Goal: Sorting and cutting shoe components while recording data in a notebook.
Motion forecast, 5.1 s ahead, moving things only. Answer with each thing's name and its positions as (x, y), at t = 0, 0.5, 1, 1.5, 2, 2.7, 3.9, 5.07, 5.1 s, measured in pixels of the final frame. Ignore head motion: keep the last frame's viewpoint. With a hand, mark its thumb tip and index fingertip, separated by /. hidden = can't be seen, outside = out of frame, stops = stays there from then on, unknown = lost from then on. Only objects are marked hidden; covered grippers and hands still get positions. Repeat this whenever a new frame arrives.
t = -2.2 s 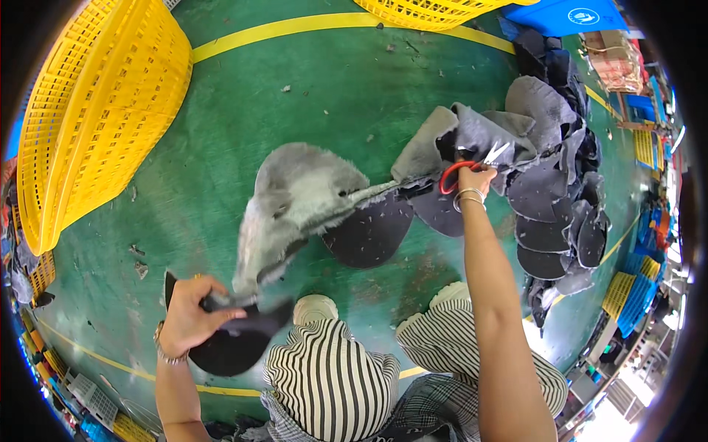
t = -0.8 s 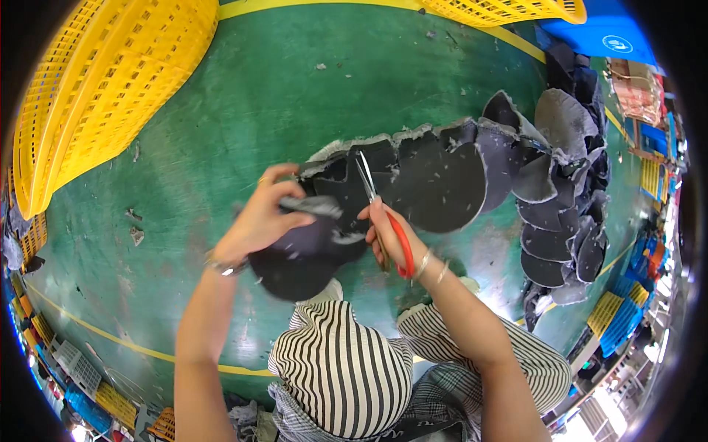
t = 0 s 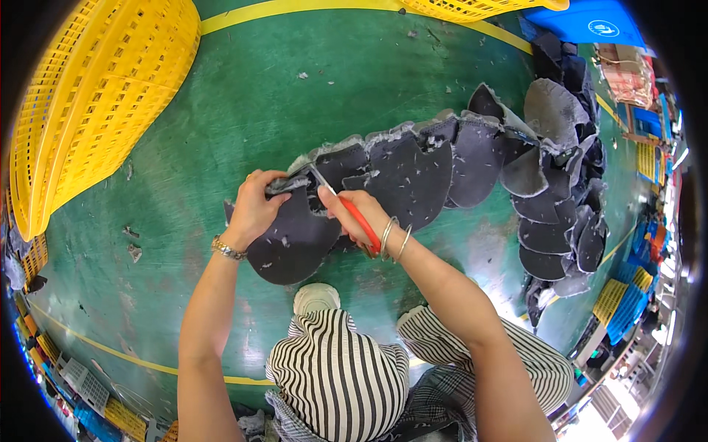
red-handled scissors: (345, 207) (315, 217) (383, 191) (410, 206) (402, 178) (340, 212) (400, 207) (396, 204) (392, 205)
chain of dark fleece-lined shoe pieces: (476, 166) (469, 167) (484, 162) (517, 162) (522, 164) (506, 150) (517, 171) (504, 179) (508, 179)
stack of dark fleece-lined shoe pieces: (290, 235) (270, 251) (314, 221) (265, 262) (352, 227) (296, 254) (254, 252) (303, 254) (297, 253)
left hand: (283, 195)/(276, 181) (256, 224)/(246, 216) (314, 182)/(308, 168) (282, 231)/(286, 208) (354, 188)/(350, 177) (277, 225)/(298, 199) (241, 214)/(236, 197) (302, 233)/(291, 213) (294, 232)/(283, 213)
right hand: (323, 192)/(337, 225) (298, 212)/(316, 232) (368, 176)/(371, 203) (393, 192)/(392, 215) (390, 170)/(387, 187) (326, 215)/(326, 219) (384, 207)/(383, 208) (388, 190)/(376, 197) (385, 192)/(373, 199)

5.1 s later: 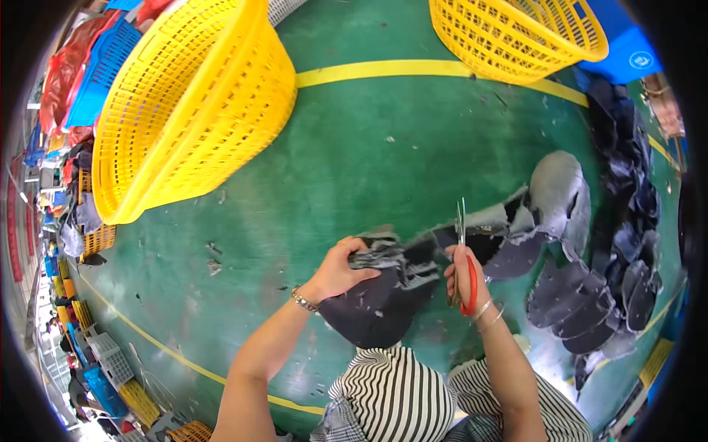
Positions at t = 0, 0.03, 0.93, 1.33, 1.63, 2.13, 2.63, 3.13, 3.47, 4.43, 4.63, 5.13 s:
red-handled scissors: (464, 260) (459, 260) (486, 13) (519, 47) (656, 246) (592, 307) (612, 230) (461, 289) (523, 303) (512, 302) (504, 295) (506, 291)
yellow plastic basket: (514, 35) (514, 35) (505, 11) (492, 74) (493, 145) stops
chain of dark fleece-lined shoe pieces: (559, 238) (562, 237) (562, 237) (562, 237) (562, 237) (583, 270) (570, 222) (575, 226) (593, 235) stops
stack of dark fleece-lined shoe pieces: (376, 296) (370, 295) (320, 287) (183, 44) (464, 77) (438, 96) stops
stack of dark fleece-lined shoe pieces: hidden hidden hidden hidden hidden (443, 314) (411, 305) (426, 314) (411, 355) (458, 312) (463, 311) (453, 320)
left hand: (378, 278)/(371, 259) (371, 276)/(363, 258) (280, 282)/(260, 271) (63, 77)/(36, 117) (510, 209)/(521, 178) (461, 291)/(459, 285) (429, 279)/(424, 273) (429, 291)/(424, 286) (440, 323)/(436, 314) (461, 298)/(468, 273) (468, 287)/(471, 263) (456, 309)/(455, 303)
right hand: (457, 246)/(446, 252) (454, 248)/(444, 254) (500, 26)/(496, 15) (488, 12)/(481, 3) (645, 229)/(641, 218) (594, 286)/(591, 301) (605, 216)/(609, 213) (451, 286)/(451, 298) (512, 307)/(505, 310) (508, 298)/(494, 302) (498, 294)/(490, 301) (505, 289)/(491, 290)

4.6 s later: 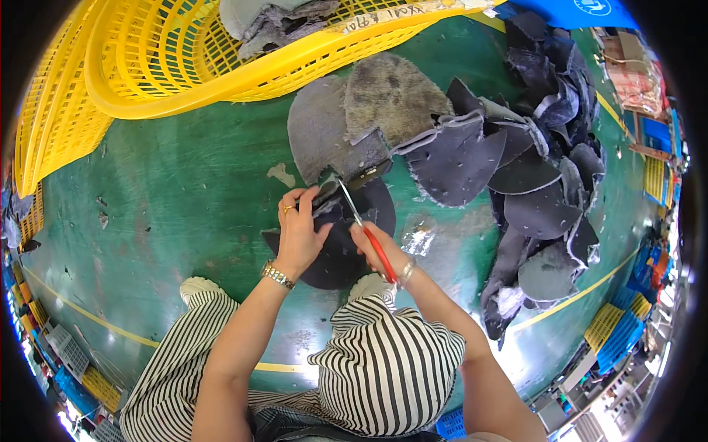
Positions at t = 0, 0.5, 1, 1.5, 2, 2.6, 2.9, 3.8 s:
red-handled scissors: (365, 231) (357, 224) (394, 184) (425, 241) (422, 165) (463, 195) (464, 228) (553, 175)
chain of dark fleece-lined shoe pieces: (492, 166) (492, 166) (506, 165) (526, 185) (526, 185) (526, 185) (526, 185) (512, 198)
stack of dark fleece-lined shoe pieces: (334, 250) (323, 260) (351, 231) (325, 304) (381, 228) (325, 160) outside (221, 20)
stack of dark fleece-lined shoe pieces: hidden hidden hidden hidden hidden hidden (421, 180) (226, 288)
left hand: (318, 220)/(315, 190) (304, 245)/(301, 238) (353, 195)/(353, 184) (347, 293)/(357, 269) (397, 189)/(393, 173) (293, 163)/(301, 70) unknown
right hand: (351, 229)/(351, 237) (349, 221)/(340, 223) (380, 190)/(380, 181) (406, 253)/(402, 230) (416, 164)/(414, 168) (474, 185)/(440, 183) (473, 221)/(447, 215) (547, 163)/(563, 170)

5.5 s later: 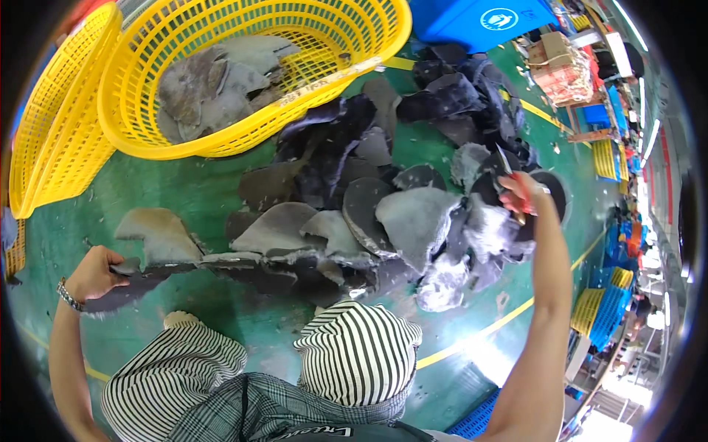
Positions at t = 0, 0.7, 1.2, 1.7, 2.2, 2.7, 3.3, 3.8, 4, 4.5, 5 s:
red-handled scissors: (513, 188) (622, 150) (386, 221) (596, 208) (245, 312) (207, 289) (237, 289) (226, 302) (262, 300) (255, 298) (295, 287)
chain of dark fleece-lined shoe pieces: (398, 227) (405, 223) (324, 239) (458, 271) (349, 258) (319, 267) (353, 258) (352, 263) (352, 263) (335, 265) (365, 258)
stack of dark fleece-lined shoe pieces: (122, 287) (131, 344) (87, 315) (201, 338) (212, 303) (200, 319) (220, 316) (182, 334) (223, 317) (219, 305) (241, 312)
left hand: (126, 285)/(123, 277) (126, 332)/(120, 325) (74, 297)/(69, 298) (177, 329)/(185, 316) (201, 277)/(198, 273) (186, 298)/(178, 297) (217, 297)/(208, 288) (182, 317)/(178, 308) (213, 288)/(210, 272) (204, 283)/(202, 275) (234, 289)/(238, 270)
right hand: (499, 178)/(502, 185) (637, 185)/(632, 191) (386, 227)/(387, 211) (591, 190)/(595, 171) (233, 307)/(235, 309) (192, 287)/(202, 293) (222, 280)/(235, 299) (211, 302)/(221, 307) (250, 292)/(251, 301) (238, 291)/(251, 307) (280, 278)/(287, 297)

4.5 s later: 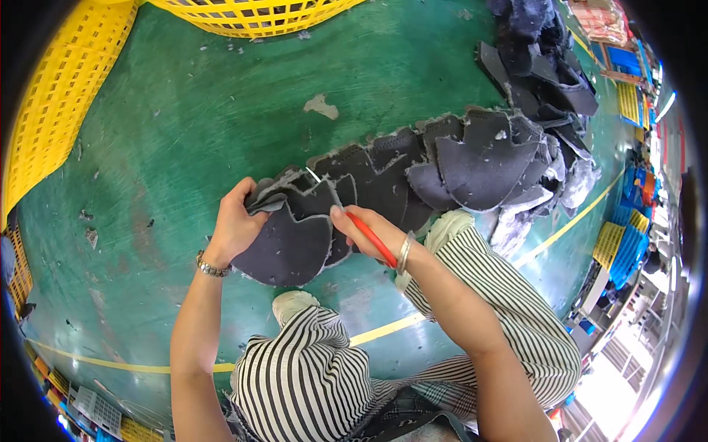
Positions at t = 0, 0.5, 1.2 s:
red-handled scissors: (350, 217) (405, 195) (448, 201)
chain of dark fleece-lined shoe pieces: (487, 160) (506, 154) (531, 149)
stack of dark fleece-lined shoe pieces: (285, 238) (321, 240) (365, 225)
left hand: (267, 210)/(262, 200) (317, 209)/(319, 182) (360, 189)/(368, 155)
right hand: (330, 210)/(341, 230) (390, 184)/(387, 210) (433, 186)/(420, 201)

